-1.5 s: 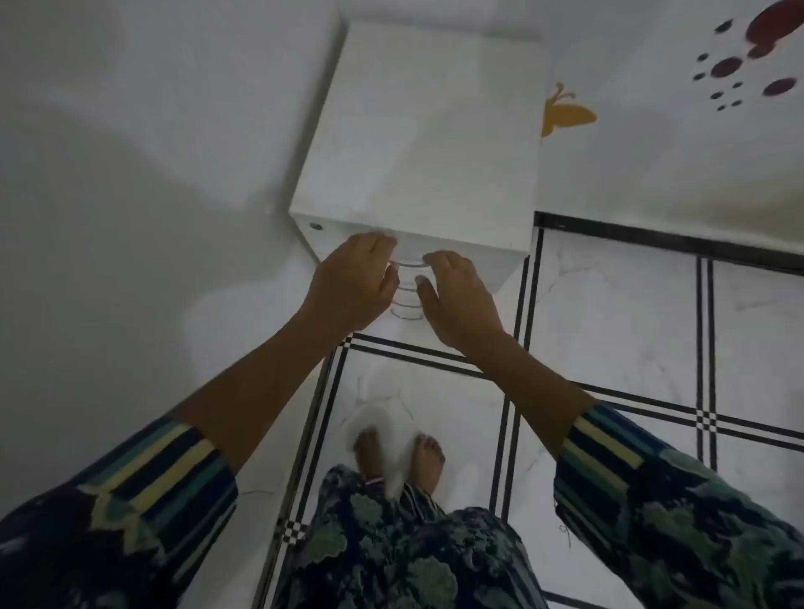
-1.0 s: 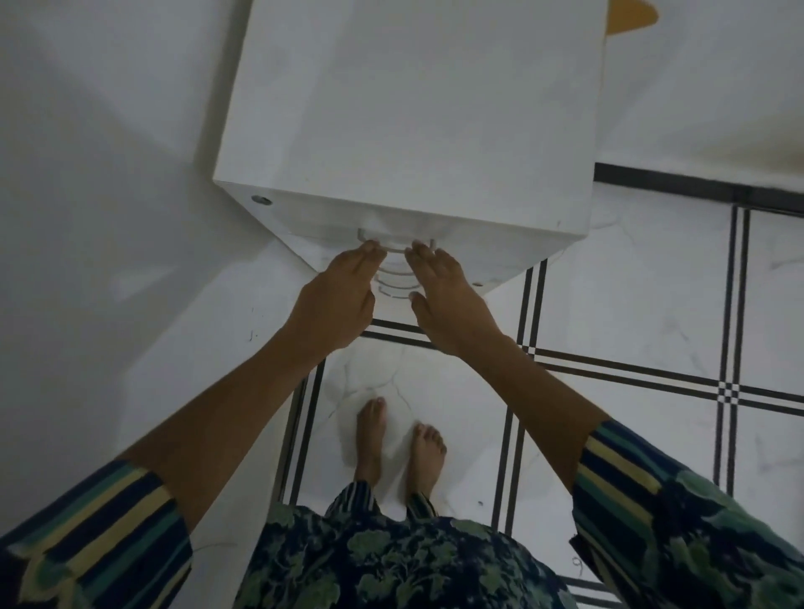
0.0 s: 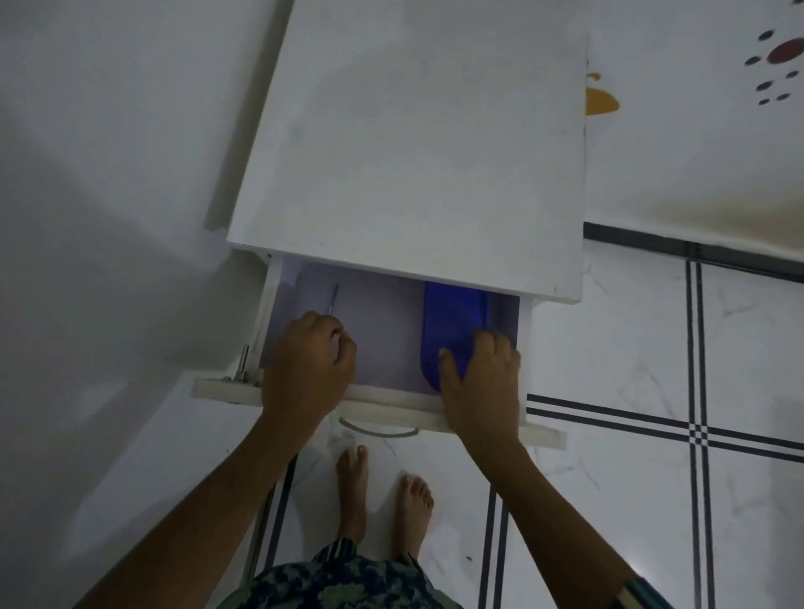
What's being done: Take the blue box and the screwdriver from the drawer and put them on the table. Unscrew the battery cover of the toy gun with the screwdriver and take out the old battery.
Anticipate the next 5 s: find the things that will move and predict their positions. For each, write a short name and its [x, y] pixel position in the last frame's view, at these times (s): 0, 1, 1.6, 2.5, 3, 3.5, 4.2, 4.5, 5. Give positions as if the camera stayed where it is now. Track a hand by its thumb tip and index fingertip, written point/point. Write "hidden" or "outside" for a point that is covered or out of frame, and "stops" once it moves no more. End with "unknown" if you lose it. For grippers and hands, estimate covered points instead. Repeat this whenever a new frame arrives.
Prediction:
white top drawer: [383, 383] [367, 388] [381, 294] [358, 275] [358, 275] hidden hidden hidden hidden
oval box with blue lid: [454, 337] [437, 371] [459, 296] outside hidden hidden outside outside outside
green-handled screwdriver: [332, 314] [307, 404] [351, 304] outside hidden hidden outside outside outside
left hand: [340, 334]/[339, 341] [316, 405]/[340, 445] [361, 301]/[385, 296] outside unknown
right hand: [445, 349]/[468, 331] [459, 374]/[451, 343] [490, 305]/[482, 273] outside unknown

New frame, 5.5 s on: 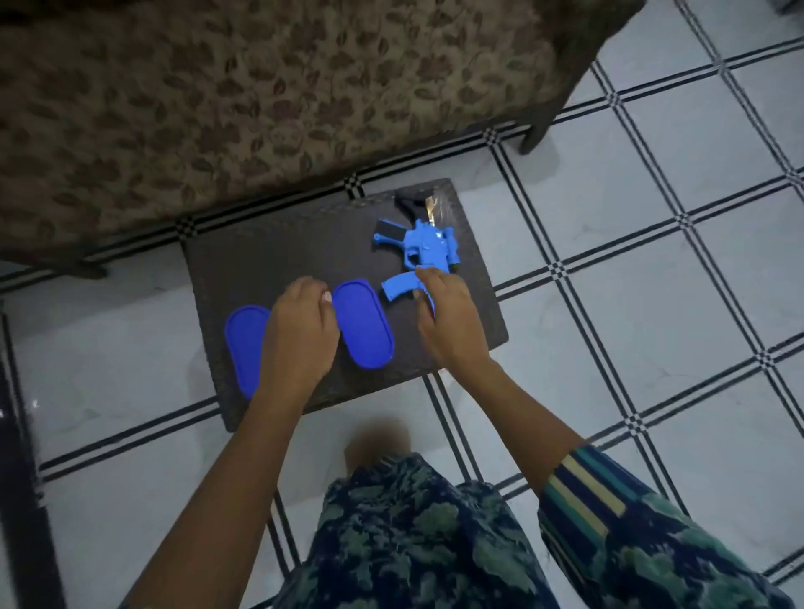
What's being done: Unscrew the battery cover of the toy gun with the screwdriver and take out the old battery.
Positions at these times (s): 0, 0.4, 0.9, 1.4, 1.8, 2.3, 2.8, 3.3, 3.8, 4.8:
left hand: [321, 294]/[324, 292] [411, 288]/[405, 282] [706, 239]/[659, 246] [704, 120]/[666, 144] outside outside [408, 9]/[406, 45] [398, 147]/[408, 167] [393, 205]/[402, 214] [359, 245]/[363, 255]
right hand: [421, 294]/[421, 275] [530, 319]/[513, 287] outside/[797, 228] outside/[778, 94] outside outside outside [359, 116]/[349, 157] [351, 206]/[355, 235] [344, 251]/[346, 273]

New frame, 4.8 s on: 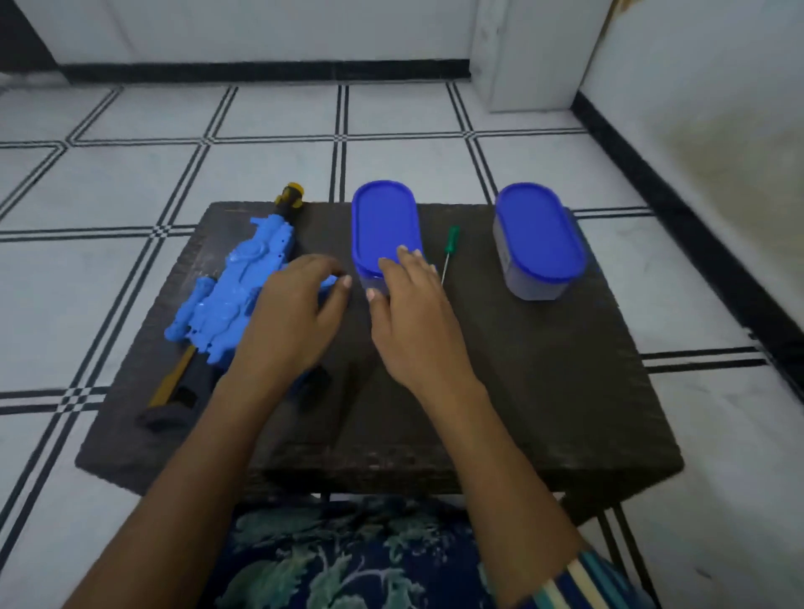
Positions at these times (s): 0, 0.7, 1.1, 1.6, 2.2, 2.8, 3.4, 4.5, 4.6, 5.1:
green-handled screwdriver: [448, 254] [448, 254] [437, 289] [400, 336] [349, 317] [342, 299] [332, 307] [291, 310] [286, 311] [296, 319]
left hand: [347, 280]/[346, 281] [366, 327]/[357, 318] [339, 327]/[336, 319] [293, 394]/[294, 340] [292, 399]/[297, 333] [297, 386]/[293, 323] [294, 372]/[298, 321] stops
right hand: [377, 291]/[387, 260] [421, 307]/[430, 282] [383, 353]/[397, 349] [404, 343]/[397, 315] [338, 327]/[330, 315] [318, 292]/[317, 273] [300, 310]/[298, 296] [260, 295]/[244, 272] [238, 303]/[237, 273] [247, 285]/[250, 269]

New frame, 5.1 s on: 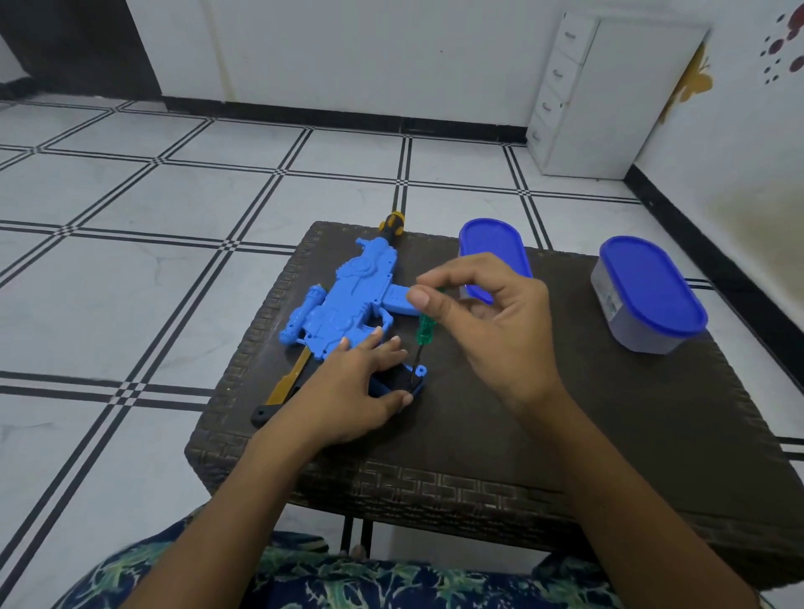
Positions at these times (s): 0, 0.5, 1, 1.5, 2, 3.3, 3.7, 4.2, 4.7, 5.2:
right hand: [414, 293]/[422, 278] [413, 298]/[421, 276] [427, 289]/[425, 270] [432, 290]/[422, 268] [431, 292]/[418, 278] [437, 288]/[422, 276] [439, 290]/[425, 274] [424, 296]/[415, 280] [421, 311]/[426, 286] [421, 308]/[426, 281]

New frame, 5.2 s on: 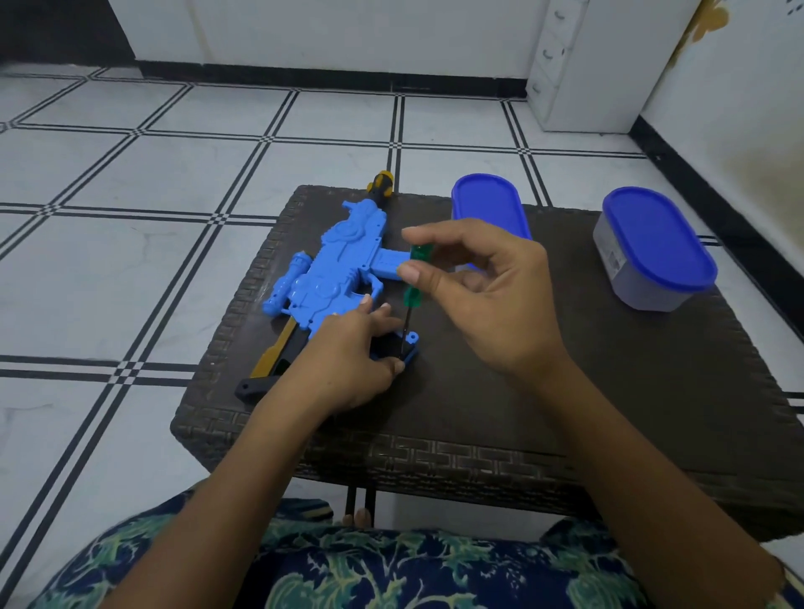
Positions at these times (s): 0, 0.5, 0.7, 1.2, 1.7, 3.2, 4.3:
green-handled screwdriver: [412, 299] [424, 288] [455, 269] [448, 318] hidden [446, 319] [463, 329]
black battery cover: [389, 345] [389, 345] [389, 345] [389, 345] [389, 345] [400, 311] [468, 306]
left hand: [402, 357]/[405, 304] [402, 358]/[404, 308] [401, 360]/[405, 308] [402, 359]/[405, 307] [404, 359]/[407, 307] [404, 304]/[407, 310] [403, 378]/[411, 304]
right hand: [406, 267]/[411, 236] [428, 248]/[433, 217] [460, 228]/[465, 200] [442, 325]/[435, 305] [407, 356]/[391, 343] [406, 314]/[391, 301] [456, 353]/[483, 331]

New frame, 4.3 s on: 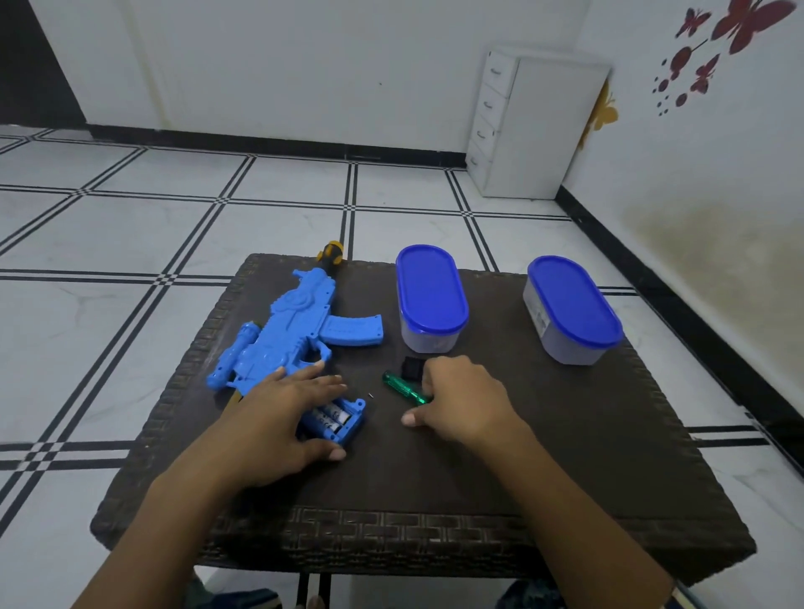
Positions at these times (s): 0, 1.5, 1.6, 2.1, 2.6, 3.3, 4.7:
green-handled screwdriver: [410, 392] [365, 364] [364, 365] [374, 358] [356, 375] [384, 347] [418, 328]
blue toy gun: [286, 337] [258, 353] [258, 354] [257, 351] [256, 352] [259, 350] [265, 355]
white AA battery: [334, 413] hidden hidden hidden hidden [350, 406] [333, 382]
left hand: [351, 446]/[358, 370] [372, 426]/[352, 354] [372, 424]/[352, 354] [371, 422]/[352, 354] [372, 423]/[354, 358] [365, 401]/[353, 358] [346, 375]/[328, 392]
right hand: [403, 416]/[428, 393] [354, 361]/[372, 367] [351, 360]/[372, 366] [363, 351]/[376, 361] [345, 368]/[362, 379] [372, 347]/[370, 357] [410, 324]/[405, 335]

